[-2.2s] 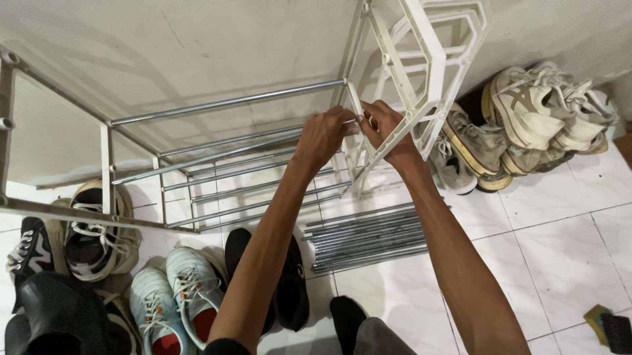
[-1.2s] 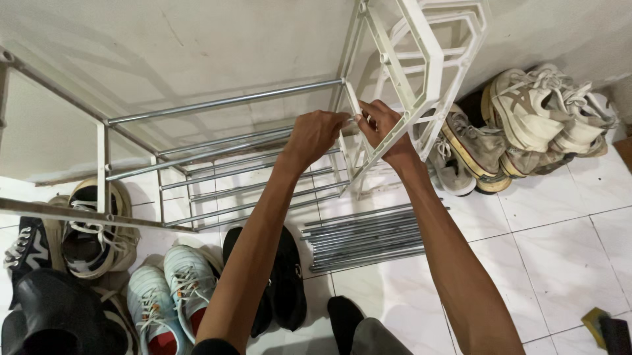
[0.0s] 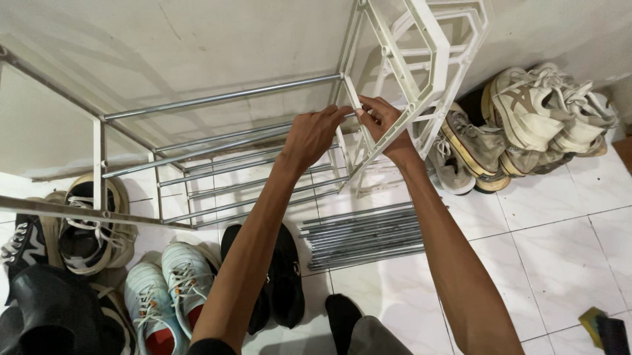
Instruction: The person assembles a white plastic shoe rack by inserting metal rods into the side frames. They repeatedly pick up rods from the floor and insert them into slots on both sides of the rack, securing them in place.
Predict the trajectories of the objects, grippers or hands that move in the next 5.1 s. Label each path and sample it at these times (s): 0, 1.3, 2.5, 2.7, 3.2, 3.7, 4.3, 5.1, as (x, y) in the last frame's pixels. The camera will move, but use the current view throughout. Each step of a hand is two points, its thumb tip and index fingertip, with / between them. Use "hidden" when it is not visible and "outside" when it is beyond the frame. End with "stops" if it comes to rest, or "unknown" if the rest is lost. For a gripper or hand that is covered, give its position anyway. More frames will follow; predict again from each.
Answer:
silver metal rod: (230, 146) (293, 227) (370, 215) (370, 215) (365, 217) (364, 217) hidden hidden
silver metal rod: (222, 97) (222, 97) (222, 97) (222, 97) (222, 97) (222, 97) (222, 97) (235, 114)
left hand: (331, 121)/(350, 107) (394, 206)/(381, 199) (336, 240)/(345, 230) (331, 240)/(340, 228) (331, 235)/(338, 219) (330, 234)/(337, 218) (284, 222)/(292, 201) (128, 180)/(86, 148)
right hand: (356, 111)/(356, 95) (411, 212)/(402, 197) (398, 232)/(388, 223) (394, 225)/(387, 217) (385, 219)/(380, 210) (375, 223)/(372, 212) (313, 214)/(311, 204) (158, 163)/(143, 145)

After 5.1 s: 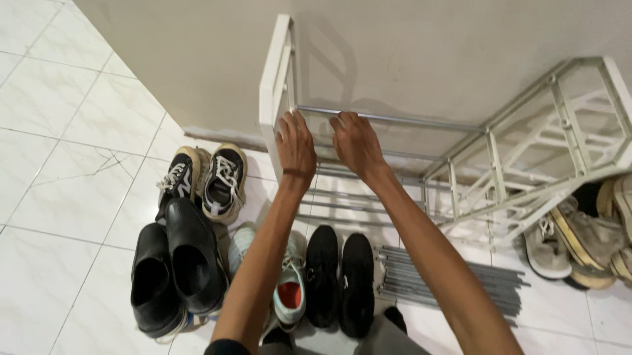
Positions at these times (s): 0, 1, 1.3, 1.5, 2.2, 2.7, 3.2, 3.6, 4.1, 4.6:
silver metal rod: (389, 119) (391, 131) (395, 132) (395, 132) (392, 131) stops
left hand: (301, 142)/(291, 110) (293, 137)/(283, 112) (294, 138)/(284, 112) (294, 137)/(282, 106) (290, 139)/(280, 111) (289, 143)/(279, 110) (287, 136)/(278, 107) stops
right hand: (334, 136)/(332, 120) (297, 117)/(302, 115) (296, 115)/(302, 116) (297, 113)/(304, 115) (298, 117)/(294, 112) (292, 112)/(296, 112) (292, 111)/(296, 110) (294, 113)/(300, 112) (301, 113)/(296, 103) (292, 115)/(295, 113)

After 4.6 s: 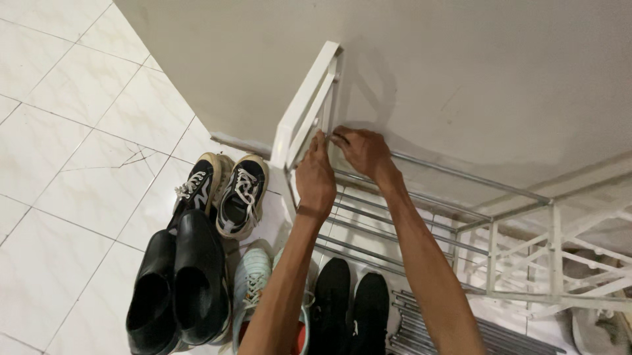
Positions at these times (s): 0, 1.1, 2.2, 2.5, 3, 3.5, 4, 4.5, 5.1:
left hand: (321, 161)/(319, 131) (319, 161)/(315, 129) (319, 155)/(316, 128) (319, 155)/(317, 129) (320, 154)/(316, 128) (352, 159)/(359, 139) (453, 191)/(459, 177) (492, 216)/(508, 201) (531, 238)/(541, 223)
right hand: (332, 141)/(335, 138) (330, 139)/(333, 134) (333, 137)/(335, 130) (333, 137)/(335, 133) (332, 149)/(335, 145) (399, 168)/(406, 162) (492, 217)/(501, 205) (532, 308)/(539, 294) (602, 296)/(600, 283)

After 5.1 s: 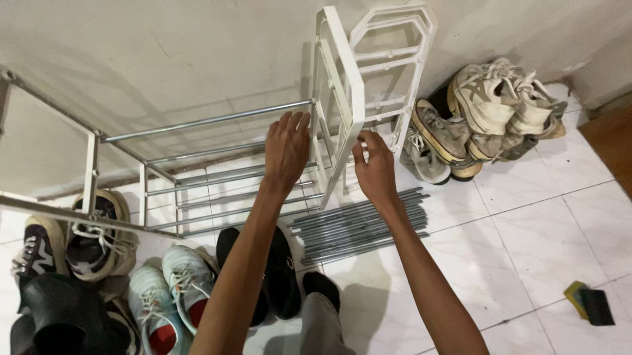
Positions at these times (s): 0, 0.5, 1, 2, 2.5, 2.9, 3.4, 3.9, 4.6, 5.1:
silver metal rod: (207, 120) (213, 121) (216, 123) (214, 121) (212, 125) (213, 126) (207, 158) (230, 174) (277, 244) (334, 237)
left hand: (307, 133)/(306, 118) (299, 126)/(304, 100) (309, 108)/(311, 106) (312, 104)/(311, 104) (312, 106)/(309, 105) (310, 104)/(307, 107) (290, 104)/(287, 116) (302, 133)/(306, 129) (363, 211)/(363, 202) (371, 231)/(375, 222)
right hand: (355, 144)/(354, 136) (318, 109)/(326, 91) (317, 107)/(324, 103) (320, 102)/(327, 104) (320, 104)/(327, 102) (318, 102)/(325, 103) (324, 104)/(330, 106) (337, 108)/(340, 98) (385, 197)/(383, 188) (434, 204)/(428, 205)

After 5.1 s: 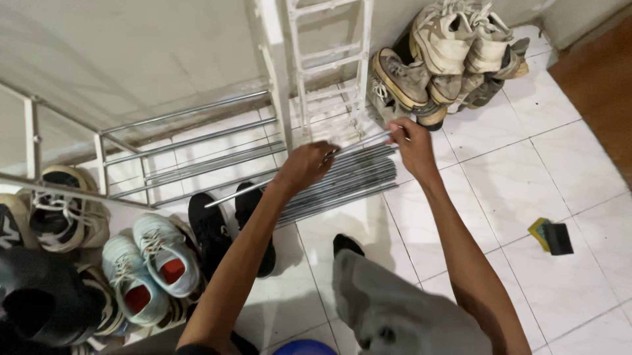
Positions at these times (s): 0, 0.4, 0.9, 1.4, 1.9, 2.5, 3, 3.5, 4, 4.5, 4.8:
silver metal rod: (300, 169) (325, 162) (337, 160) (340, 158) (339, 160) hidden hidden hidden hidden hidden hidden
silver metal rod: (195, 170) (195, 170) (195, 170) (195, 170) (195, 170) (195, 170) (195, 170) (195, 170) (216, 159) stops
left hand: (333, 158)/(337, 149) (346, 163)/(346, 158) (332, 174)/(336, 168) (328, 174)/(332, 165) (331, 174)/(332, 160) (323, 183)/(324, 171) (207, 178)/(209, 165) (121, 198)/(114, 196) (120, 191)/(108, 190) (128, 189)/(118, 192) (132, 190)/(115, 184)
right hand: (393, 127)/(388, 129) (379, 157)/(378, 150) (377, 161)/(369, 156) (369, 159)/(365, 153) (359, 165)/(359, 150) (340, 173)/(340, 163) (265, 175)/(260, 166) (180, 181)/(176, 168) (136, 194)/(130, 186) (128, 191)/(126, 188) (133, 191)/(130, 188)

